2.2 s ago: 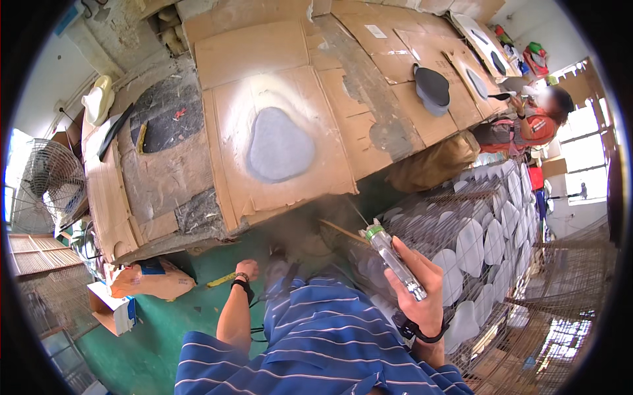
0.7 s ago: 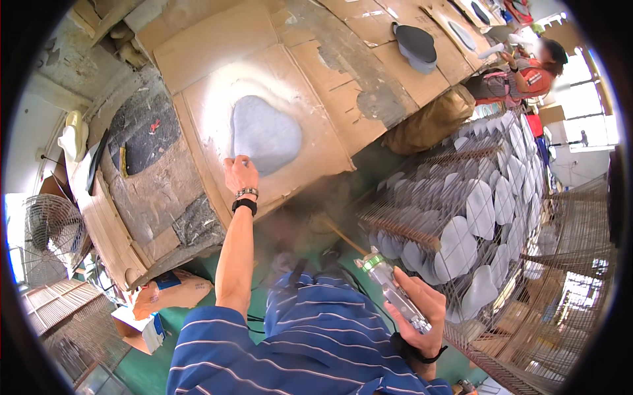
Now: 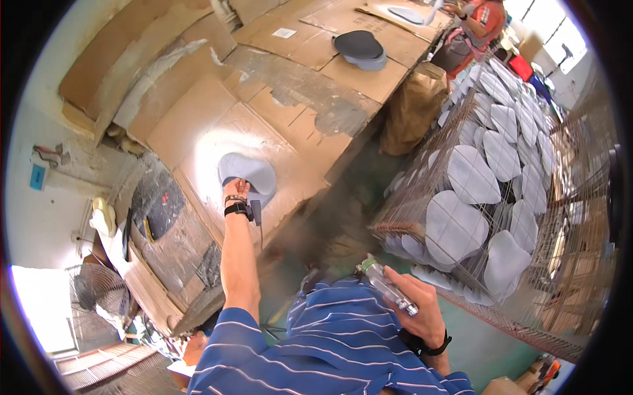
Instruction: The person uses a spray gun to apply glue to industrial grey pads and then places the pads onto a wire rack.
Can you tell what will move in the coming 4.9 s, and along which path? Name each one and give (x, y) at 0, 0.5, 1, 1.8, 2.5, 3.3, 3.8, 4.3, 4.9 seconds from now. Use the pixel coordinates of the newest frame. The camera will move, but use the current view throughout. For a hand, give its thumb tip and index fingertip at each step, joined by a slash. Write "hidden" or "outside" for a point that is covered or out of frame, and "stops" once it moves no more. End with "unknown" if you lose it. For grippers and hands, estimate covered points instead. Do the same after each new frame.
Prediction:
metal spray gun: (387, 284) (407, 288) (382, 285) (418, 296) (440, 307) (361, 268) (342, 248) (331, 250) (343, 246)
grey saddle-shaped pad: (246, 172) (257, 179) (243, 170) (492, 131) (529, 225) stops
left hand: (236, 174)/(236, 176) (256, 206)/(244, 204) (233, 182)/(232, 180) (426, 64)/(437, 55) (520, 191)/(512, 177) (294, 270)/(294, 274) (283, 282)/(286, 282) (289, 282)/(290, 281) (287, 275)/(288, 274)
right hand: (395, 302)/(388, 267) (409, 304)/(411, 272) (390, 300)/(385, 270) (417, 312)/(427, 289) (432, 323)/(450, 298) (382, 292)/(356, 251) (348, 264)/(335, 231) (343, 264)/(320, 231) (353, 259)/(334, 227)

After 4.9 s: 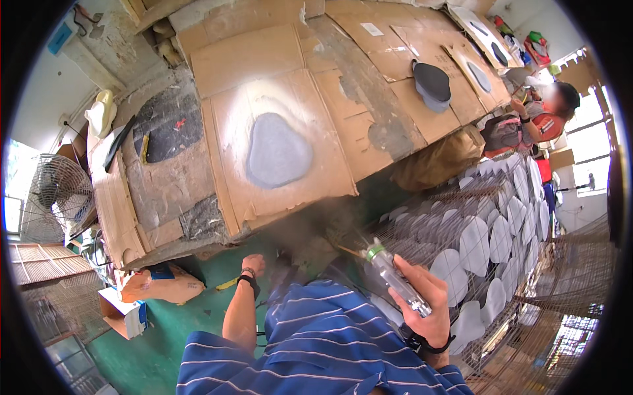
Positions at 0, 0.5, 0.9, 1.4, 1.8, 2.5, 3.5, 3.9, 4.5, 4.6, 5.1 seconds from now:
metal spray gun: (395, 278) (402, 282) (402, 291) (405, 306) (409, 315) (412, 333) (400, 300) (407, 286) (389, 275) (393, 275) (396, 288)
grey saddle-shaped pad: (277, 153) (277, 153) (277, 153) (271, 142) (321, 84) (489, 277) (455, 282) stops
left hand: (260, 255)/(260, 255) (260, 238)/(260, 234) (259, 176)/(255, 171) (244, 153)/(244, 153) (294, 66)/(292, 64) (483, 246)/(493, 242) (257, 283)/(254, 283) (259, 261)/(261, 258) (258, 265)/(260, 264) (256, 268)/(257, 267) (262, 259)/(264, 257)
right hand: (395, 292)/(397, 260) (402, 300)/(404, 265) (405, 308)/(408, 267) (407, 329)/(416, 289) (402, 334)/(422, 304) (398, 348)/(425, 325) (405, 320)/(406, 280) (401, 297)/(410, 268) (387, 289)/(391, 258) (390, 286)/(396, 255) (395, 300)/(398, 269)

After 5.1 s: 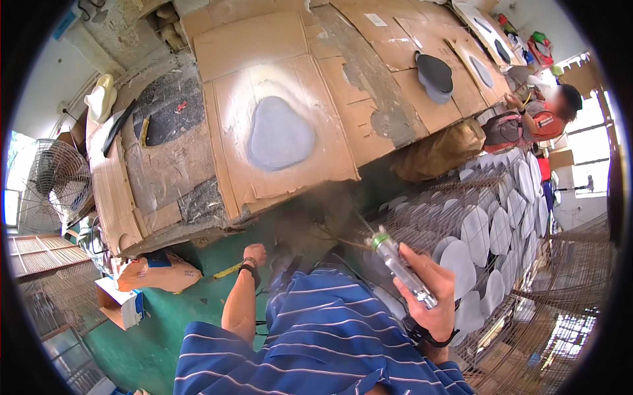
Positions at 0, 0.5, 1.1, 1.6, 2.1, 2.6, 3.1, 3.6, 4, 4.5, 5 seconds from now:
metal spray gun: (403, 269) (408, 270) (384, 286) (395, 300) (411, 308) (419, 312) (413, 292) (402, 265) (392, 277) (400, 254) (400, 265)
grey saddle-shaped pad: (280, 135) (280, 135) (282, 134) (303, 92) (499, 195) (479, 235) stops
left hand: (261, 246)/(263, 244) (261, 224)/(261, 219) (262, 162)/(259, 156) (294, 84)/(288, 73) (495, 150)/(503, 140) (452, 185)/(446, 184) (286, 222)/(285, 224) (257, 261)/(258, 262) (263, 236)/(264, 235) (257, 251)/(259, 252) (263, 238)/(264, 236)
right hand: (401, 281)/(405, 249) (410, 287)/(414, 248) (379, 298)/(392, 266) (393, 320)/(413, 284) (397, 327)/(426, 299) (404, 332)/(433, 303) (417, 310)/(420, 272) (406, 282)/(404, 242) (392, 291)/(392, 258) (397, 265)/(404, 232) (399, 278)/(402, 244)

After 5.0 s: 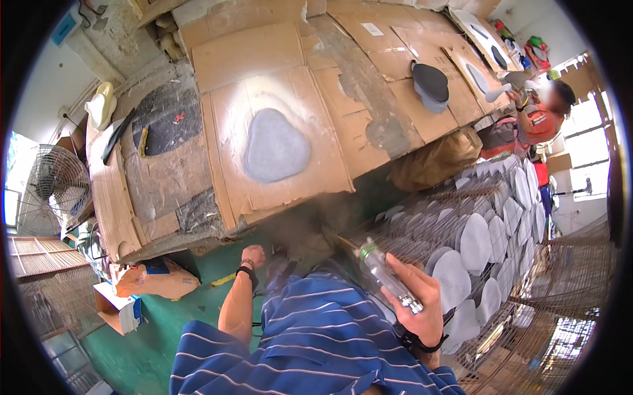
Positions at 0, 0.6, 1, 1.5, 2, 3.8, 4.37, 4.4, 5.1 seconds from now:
metal spray gun: (389, 277) (386, 276) (399, 286) (397, 294) (394, 295) (434, 327) (431, 317) (434, 315) (390, 278)
grey saddle-shaped pad: (275, 148) (275, 148) (278, 146) (277, 146) (266, 135) (514, 280) stops
left hand: (260, 248)/(261, 246) (253, 190)/(250, 186) (254, 172)/(253, 166) (253, 167)/(241, 155) (243, 142)/(241, 142) (504, 236)/(510, 240) (416, 191)/(414, 188) (397, 191)/(395, 188) (262, 279)/(259, 277)
right hand: (388, 289)/(391, 257) (382, 290)/(388, 258) (393, 298)/(404, 270) (393, 312)/(407, 280) (391, 312)/(406, 281) (419, 341)/(447, 319) (424, 332)/(445, 302) (427, 331)/(448, 302) (401, 296)/(392, 256)

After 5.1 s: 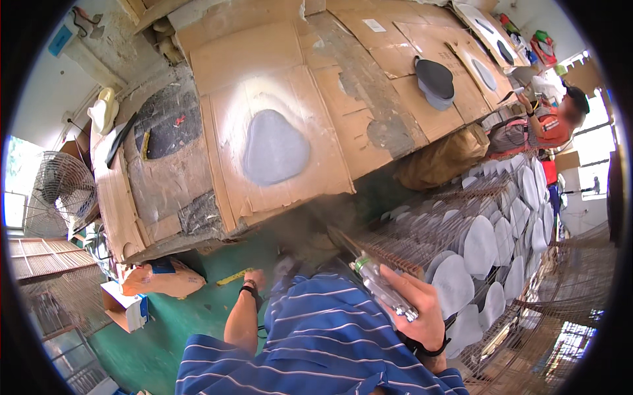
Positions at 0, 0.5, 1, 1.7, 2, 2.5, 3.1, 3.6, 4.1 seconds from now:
metal spray gun: (384, 287) (367, 273) (385, 268) (383, 278) (374, 290) (396, 297) (399, 311) (398, 317) (412, 326)
grey saddle-shaped pad: (274, 149) (274, 149) (274, 149) (274, 149) (274, 149) (277, 147) (296, 95) (440, 136) (539, 238)
left hand: (264, 279)/(261, 277) (263, 243)/(264, 243) (260, 256)/(261, 256) (263, 250)/(264, 250) (260, 225)/(260, 221) (256, 175)/(253, 169) (280, 85)/(277, 72) (417, 94)/(427, 75) (555, 210)/(562, 211)
right hand: (395, 305)/(386, 265) (377, 293)/(365, 250) (384, 281)/(386, 249) (381, 291)/(383, 258) (372, 298)/(377, 270) (387, 306)/(399, 277) (391, 323)/(411, 297) (387, 335)/(410, 308) (399, 341)/(425, 318)

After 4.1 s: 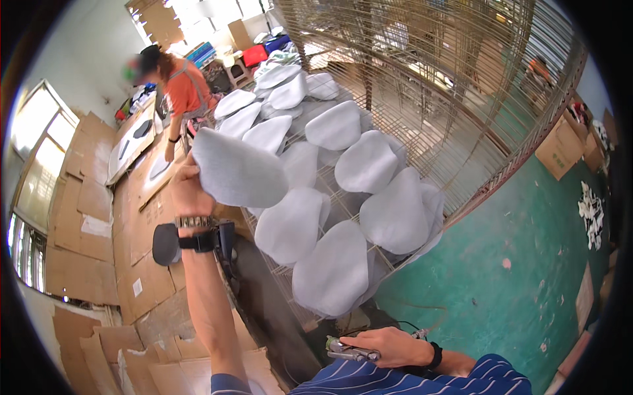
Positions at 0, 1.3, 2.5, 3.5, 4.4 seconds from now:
metal spray gun: (351, 351) (318, 387) outside outside outside
grey saddle-shaped pad: (238, 173) (267, 189) stops
left hand: (194, 168)/(200, 140) (301, 372)/(304, 369) outside outside outside
right hand: (372, 356)/(342, 339) (339, 380)/(296, 386) outside outside outside

